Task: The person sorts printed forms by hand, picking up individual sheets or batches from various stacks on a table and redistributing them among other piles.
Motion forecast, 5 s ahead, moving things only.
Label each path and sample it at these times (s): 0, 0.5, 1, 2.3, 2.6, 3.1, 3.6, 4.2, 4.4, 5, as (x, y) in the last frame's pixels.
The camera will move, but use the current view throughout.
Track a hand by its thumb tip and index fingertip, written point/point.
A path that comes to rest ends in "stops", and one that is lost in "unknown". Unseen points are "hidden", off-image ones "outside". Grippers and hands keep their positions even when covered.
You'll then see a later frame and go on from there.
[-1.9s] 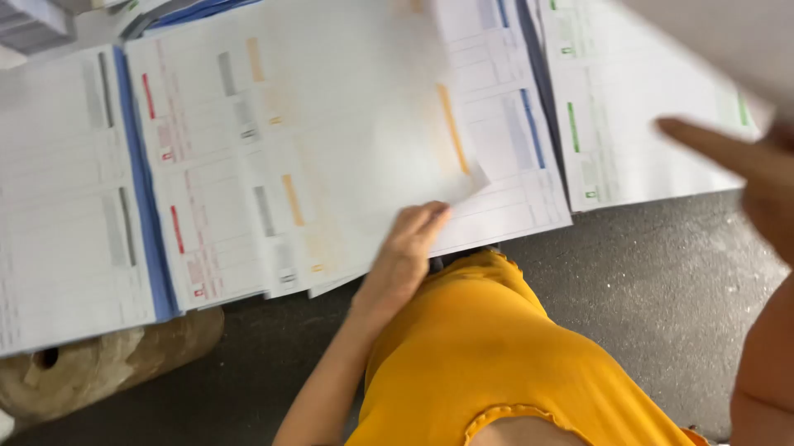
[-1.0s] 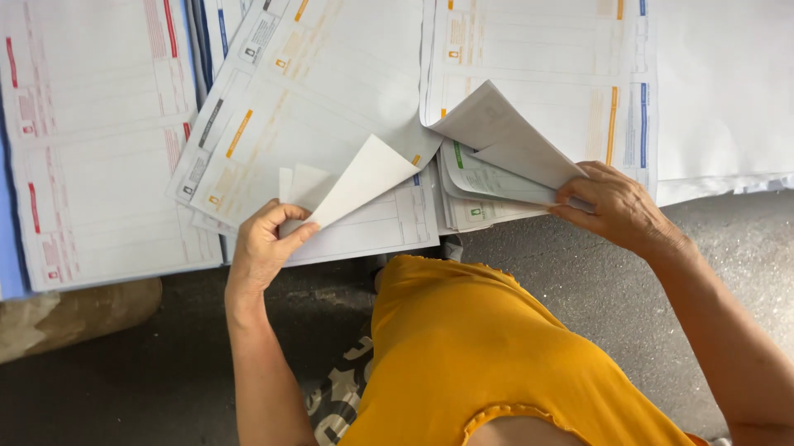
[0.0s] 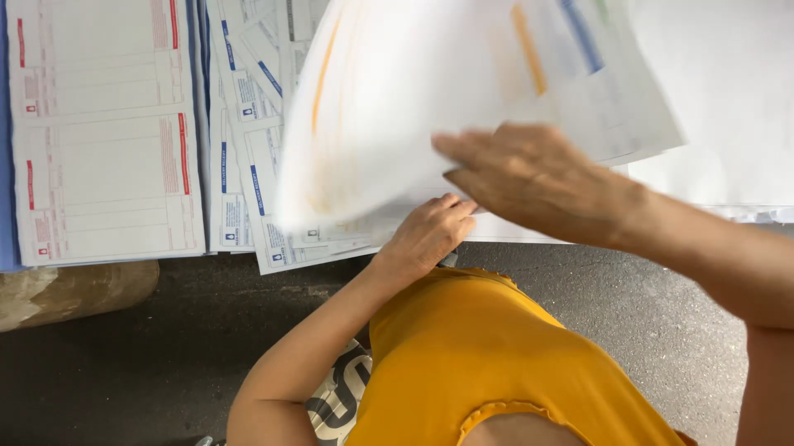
bunch of printed forms: (471, 99) (413, 90) (493, 108) hidden (487, 3) (527, 11) (491, 1) (597, 59) (699, 72) (711, 87)
left hand: (457, 227)/(468, 220) (441, 209)/(465, 195) (352, 159)/(335, 120) (365, 141)/(338, 99) (356, 39)/(303, 45) outside outside (334, 147)/(318, 119) (337, 148)/(324, 124) (341, 143)/(328, 119)
right hand: (471, 184)/(457, 159) (515, 140)/(492, 99) (521, 250)/(517, 223) unknown

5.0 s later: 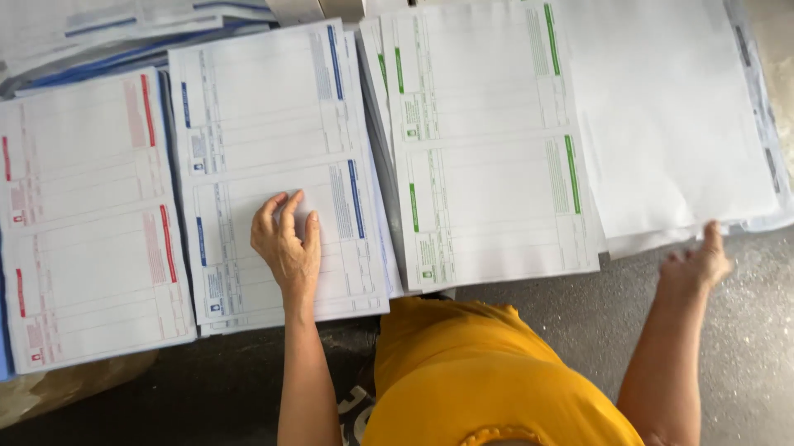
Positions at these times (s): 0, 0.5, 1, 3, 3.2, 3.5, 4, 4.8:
bunch of printed forms: (664, 105) (644, 110) (644, 110) hidden hidden hidden hidden hidden
left hand: (316, 217)/(301, 197) (309, 218)/(293, 199) (225, 276)/(213, 258) (99, 308)/(104, 287) (71, 265)/(70, 244) (29, 300)/(26, 275) outside outside
right hand: (710, 220)/(718, 227) (670, 192)/(749, 184) (515, 153)/(534, 117) unknown

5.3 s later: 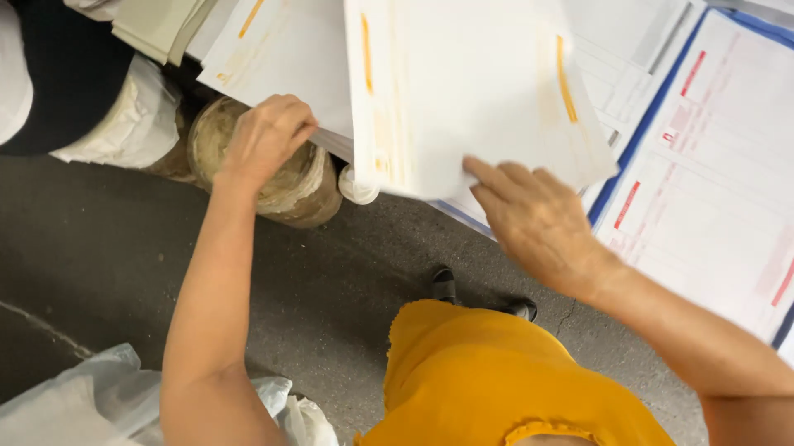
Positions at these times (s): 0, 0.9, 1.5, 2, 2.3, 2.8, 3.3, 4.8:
bunch of printed forms: (471, 81) (602, 134) outside outside (778, 241) outside outside outside
bunch of printed forms: (292, 50) (390, 27) (538, 88) (529, 74) (552, 68) (623, 181) (639, 167) outside
left hand: (312, 126)/(309, 123) (399, 102)/(426, 86) (509, 214)/(514, 208) (479, 173)/(470, 171) (488, 130)/(490, 111) (603, 320)/(627, 312) (597, 307)/(587, 293) (712, 387)/(720, 383)
right hand: (488, 199)/(481, 184) (538, 214)/(543, 198) (717, 317)/(715, 309) (686, 328)/(690, 320) (674, 324)/(672, 323) outside (771, 420)/(779, 406) outside

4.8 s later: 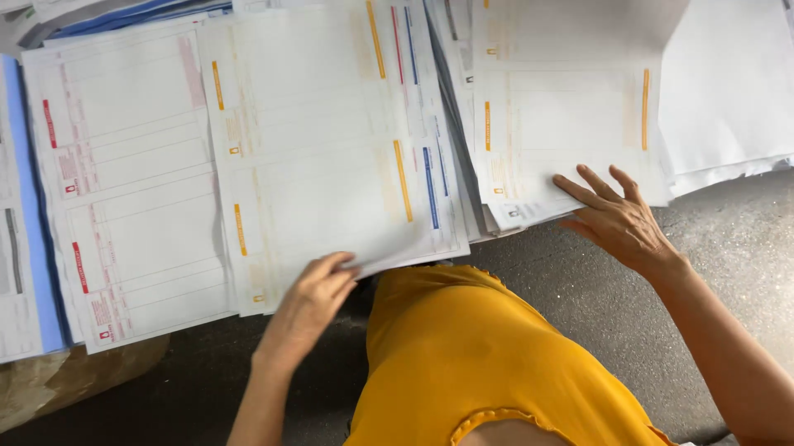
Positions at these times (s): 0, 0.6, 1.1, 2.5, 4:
bunch of printed forms: (571, 87) (570, 86) (616, 59) (584, 26) (725, 106)
bunch of printed forms: (316, 142) (321, 123) (465, 110) hidden hidden
left hand: (350, 285)/(355, 276) (332, 238)/(329, 216) (498, 227)/(502, 226) outside (321, 137)/(308, 107)
right hand: (563, 233)/(570, 221) (582, 204)/(584, 203) (555, 151)/(531, 122) unknown

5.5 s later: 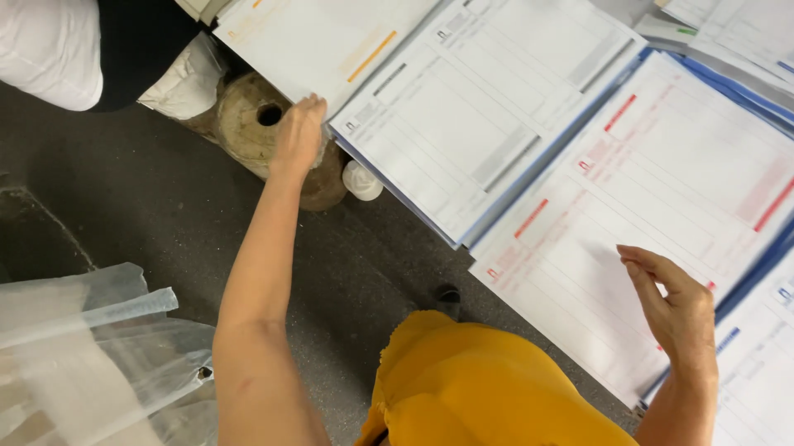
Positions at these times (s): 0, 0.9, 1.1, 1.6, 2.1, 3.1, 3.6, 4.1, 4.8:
bunch of printed forms: (329, 31) (324, 41) (316, 40) (363, 48) (447, 80) (490, 97) (537, 133) (527, 129) (608, 107)
bunch of printed forms: hidden hidden hidden hidden hidden (362, 46) (338, 24) (343, 31) (325, 30)
left hand: (312, 123)/(317, 98) (310, 110)/(310, 104) (297, 92)/(286, 94) (402, 116)/(397, 114) (395, 170)/(410, 143) (316, 67)/(314, 69) (319, 43)/(321, 40) (292, 64)/(290, 58) (271, 64)/(259, 37)
right hand: (632, 265)/(628, 252) (607, 247)/(603, 233) (601, 250)/(597, 234) (523, 196)/(519, 162) (455, 203)/(470, 189) (454, 194)/(433, 175) (425, 218)/(438, 206) (440, 212)/(442, 202) (665, 173)/(668, 133)

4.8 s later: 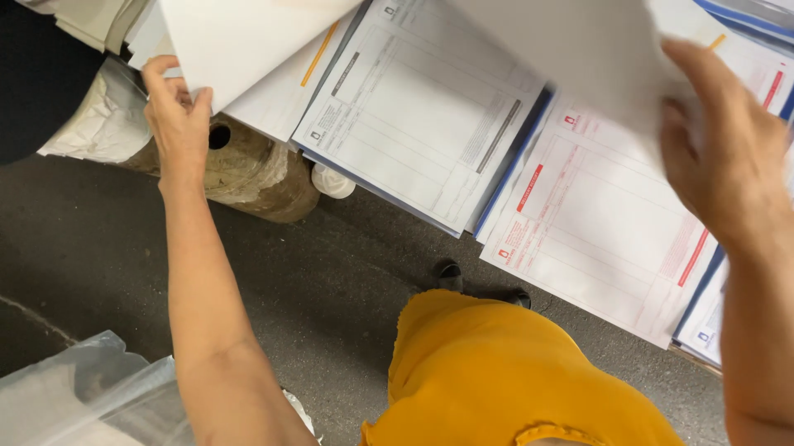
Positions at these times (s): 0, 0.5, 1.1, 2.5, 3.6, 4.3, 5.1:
bunch of printed forms: (583, 50) (672, 158) (683, 163) (687, 182) (759, 242) outside outside
bunch of printed forms: (254, 37) (288, 33) (286, 28) (385, 60) (503, 108) (547, 115) (718, 179)
left hand: (206, 90)/(184, 62) (250, 115)/(245, 105) (230, 95)/(197, 71) (395, 192)/(404, 174) (507, 234)/(534, 230) (529, 233)/(516, 226) (681, 305)/(719, 307)
right hand: (660, 105)/(659, 63) (637, 293)/(600, 266) (610, 289)/(603, 272) (569, 329)/(594, 283) (739, 337)/(746, 338) (734, 359)/(734, 350) outside

